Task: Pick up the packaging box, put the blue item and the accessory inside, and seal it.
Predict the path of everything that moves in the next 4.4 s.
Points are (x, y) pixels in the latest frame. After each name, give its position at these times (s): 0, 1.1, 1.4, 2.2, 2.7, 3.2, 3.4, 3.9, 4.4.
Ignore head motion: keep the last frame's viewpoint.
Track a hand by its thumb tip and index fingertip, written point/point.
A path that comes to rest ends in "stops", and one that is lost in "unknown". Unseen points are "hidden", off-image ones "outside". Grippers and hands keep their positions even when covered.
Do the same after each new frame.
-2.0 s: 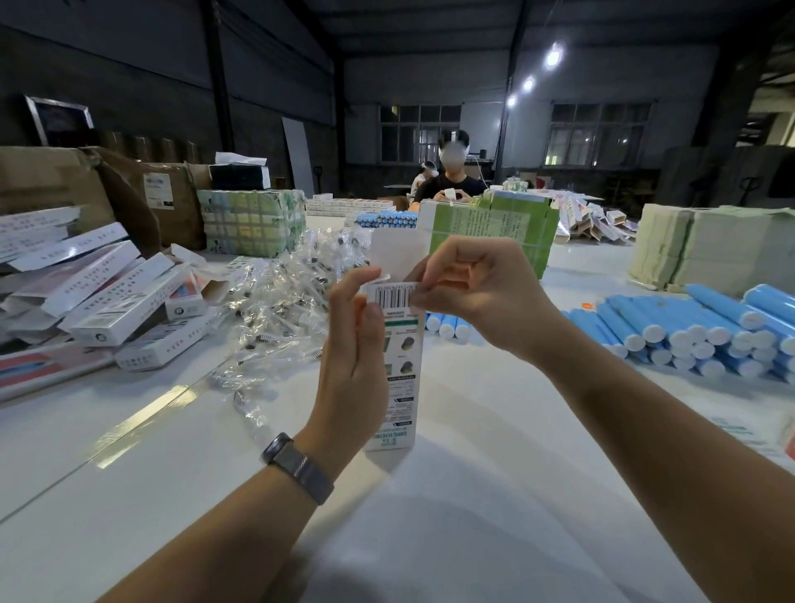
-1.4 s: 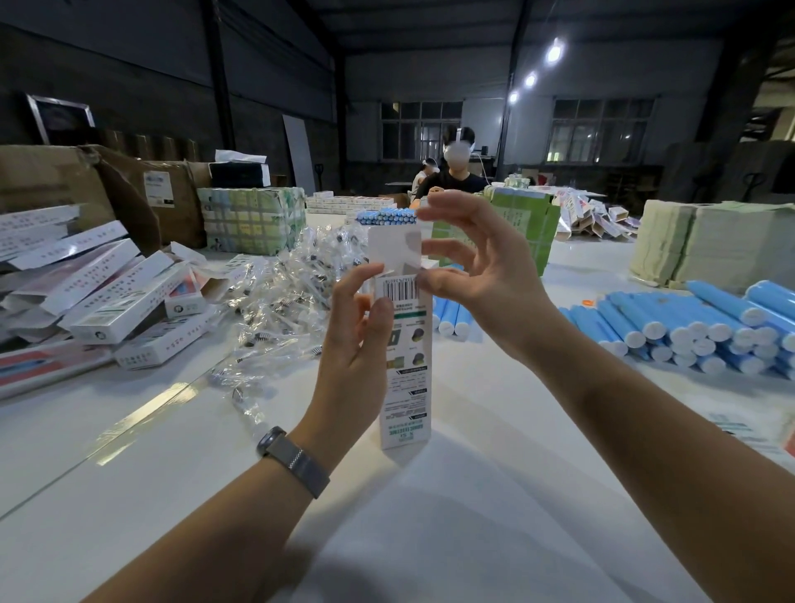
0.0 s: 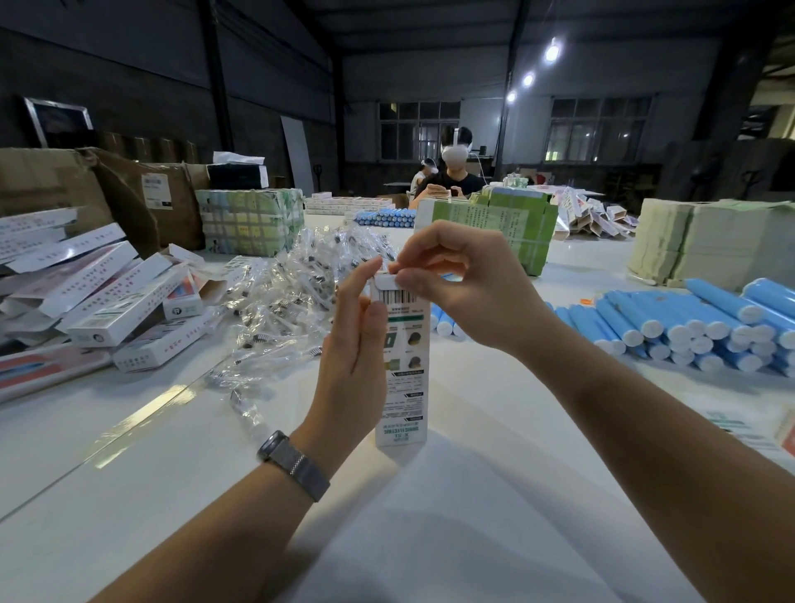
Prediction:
white toothbrush box: (402, 361) (399, 363) (410, 360) (413, 359) (417, 356) outside outside outside outside
left hand: (380, 299)/(391, 260) (382, 297)/(390, 271) (380, 299)/(393, 277) (379, 298)/(386, 279) (376, 311)/(388, 256) (391, 319)/(399, 295) (395, 329)/(412, 314) (406, 336)/(425, 326) (404, 359)/(421, 354)
right hand: (398, 279)/(402, 268) (402, 269)/(399, 275) (410, 269)/(395, 276) (421, 255)/(393, 273) (381, 306)/(389, 268) (661, 300)/(665, 315) outside outside (399, 301)/(389, 304)

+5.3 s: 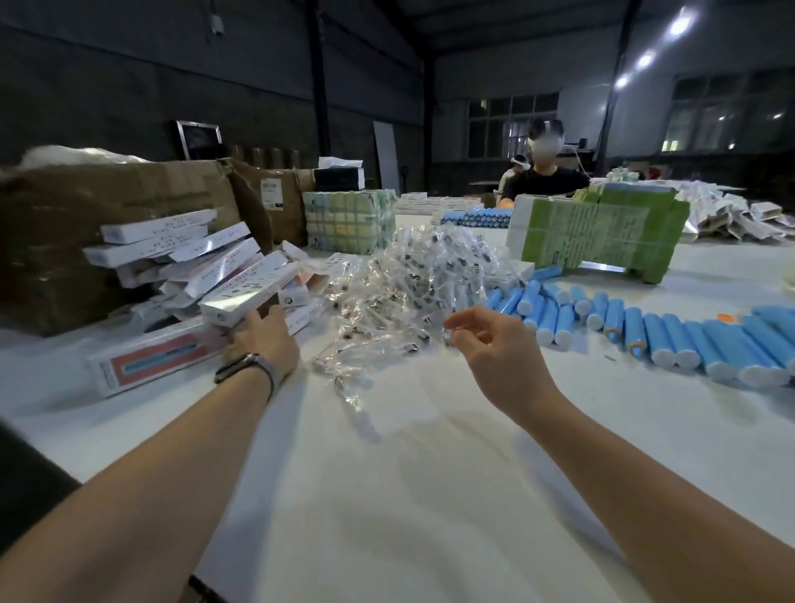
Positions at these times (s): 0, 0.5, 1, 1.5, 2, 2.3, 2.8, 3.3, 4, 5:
white toothbrush box: (251, 292) (365, 251) (501, 311) (457, 331) (483, 348) (511, 360) (532, 365) (526, 372) (522, 366) (414, 290)
blue toothbrush handle: hidden hidden hidden hidden hidden (576, 328) (594, 299) (651, 158) (546, 244) hidden
left hand: (285, 341)/(277, 325) (372, 251)/(353, 242) (515, 351)/(518, 318) (497, 309)/(453, 291) (481, 320)/(487, 291) (522, 325)/(506, 306) (546, 341)/(514, 315) (538, 345)/(507, 319) (546, 335)/(507, 310) (429, 300)/(398, 288)
right hand: (453, 330)/(443, 331) (470, 304)/(461, 300) (487, 312)/(489, 293) (484, 328)/(476, 303) (550, 328)/(556, 323) (586, 344)/(581, 314) (584, 310)/(602, 284) (639, 145)/(652, 123) (528, 239)/(545, 227) (391, 338)/(394, 338)

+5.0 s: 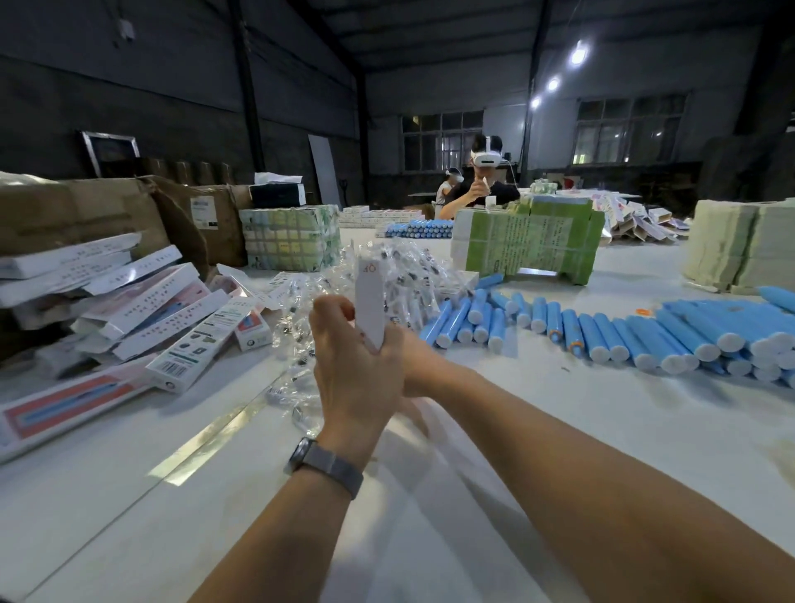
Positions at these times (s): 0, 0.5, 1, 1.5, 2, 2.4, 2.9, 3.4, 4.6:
white toothbrush box: (370, 311) (399, 316) (395, 319) (420, 367) (468, 398) (459, 391) (457, 399) (456, 394) (462, 386)
wrapped brush head: hidden hidden hidden (470, 226) (517, 247) (473, 298) hidden hidden hidden
left hand: (386, 320)/(355, 312) (417, 337)/(381, 317) (411, 333)/(377, 318) (435, 324)/(409, 304) (489, 349)/(464, 322) (467, 344)/(451, 324) (449, 326)/(461, 299) (444, 323)/(458, 314) (429, 309)/(436, 298)

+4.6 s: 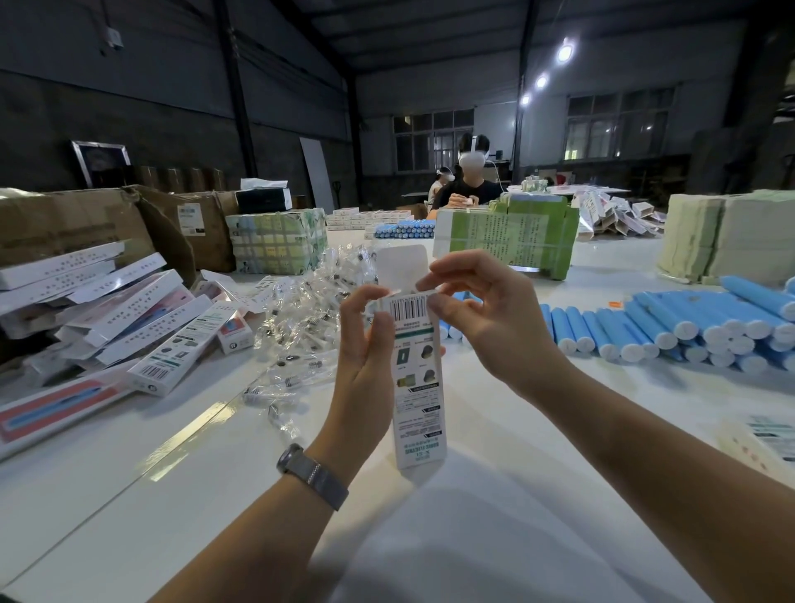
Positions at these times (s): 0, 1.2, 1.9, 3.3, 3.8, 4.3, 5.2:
white toothbrush box: (416, 378) (413, 377) (415, 381) (416, 382) (415, 382) (415, 382) (567, 359)
left hand: (383, 307)/(390, 296) (382, 306)/(387, 290) (387, 307)/(391, 294) (395, 311)/(392, 276) (392, 311)/(396, 296) (391, 310)/(392, 298) (409, 372)/(423, 305)
right hand: (428, 300)/(432, 275) (428, 294)/(437, 250) (416, 305)/(429, 280) (421, 287)/(421, 290) (424, 294)/(417, 294) (424, 307)/(417, 298) (502, 308)/(508, 261)

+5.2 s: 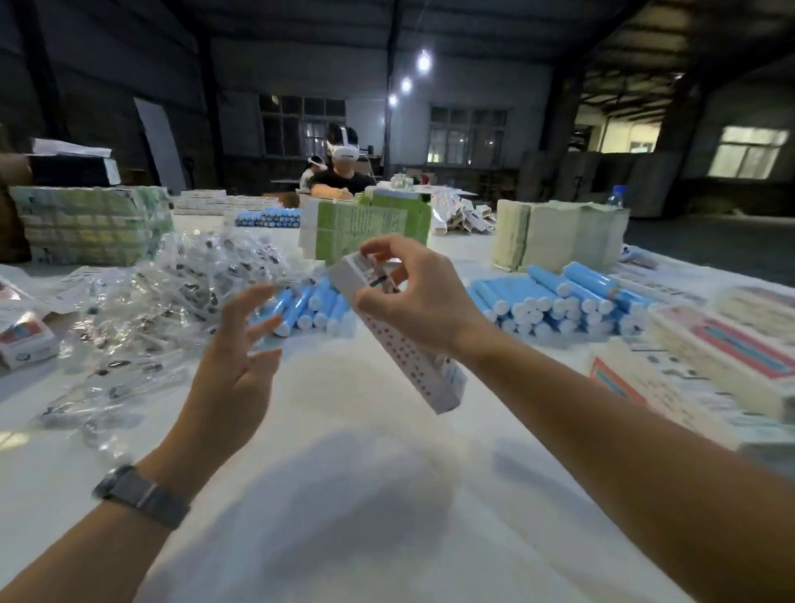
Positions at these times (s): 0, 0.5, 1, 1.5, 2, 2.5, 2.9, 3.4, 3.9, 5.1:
white toothbrush box: (400, 333) outside outside hidden hidden hidden hidden hidden hidden hidden
white toothbrush box: outside outside outside outside outside outside (217, 318) (238, 353) (228, 349) (224, 345)
right hand: (352, 293)/(358, 249) (726, 305)/(735, 308) (592, 285)/(590, 276) (249, 303)/(237, 299) (208, 311)/(198, 306) (223, 305)/(213, 297) (253, 310)/(255, 279) (244, 311)/(254, 278) (224, 310)/(260, 293) (370, 336)/(374, 325)

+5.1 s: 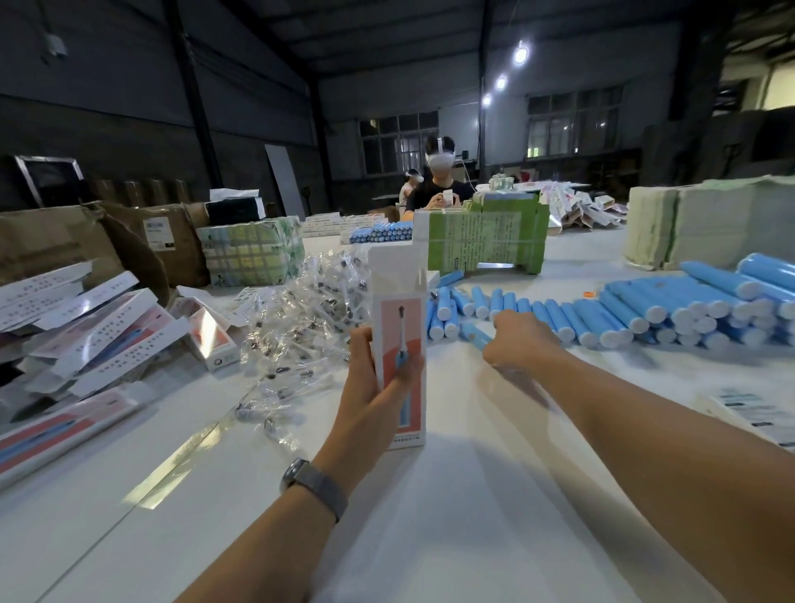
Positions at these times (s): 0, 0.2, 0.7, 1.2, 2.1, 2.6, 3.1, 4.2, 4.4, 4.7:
white toothbrush box: (399, 361) (399, 360) (410, 358) (420, 360) (412, 365) (284, 293) (250, 307) (425, 365) stops
blue toothbrush handle: (482, 339) (464, 311) (470, 240) (475, 193) (413, 269) hidden hidden hidden hidden hidden
wrapped brush head: hidden hidden hidden hidden hidden hidden hidden (438, 241) (442, 251) (425, 289)
left hand: (415, 352)/(399, 337) (415, 352)/(398, 336) (422, 355)/(401, 343) (430, 358)/(402, 339) (423, 353)/(403, 338) (322, 299)/(279, 294) (310, 294)/(251, 295) (437, 367)/(404, 349) stops
right hand: (496, 347)/(499, 335) (473, 308)/(480, 299) (443, 256)/(442, 259) (443, 200)/(440, 207) (409, 267)/(420, 265) (377, 352)/(368, 350) (324, 415)/(314, 410) (433, 233)/(451, 175) (432, 250)/(440, 196) (417, 280)/(422, 275)

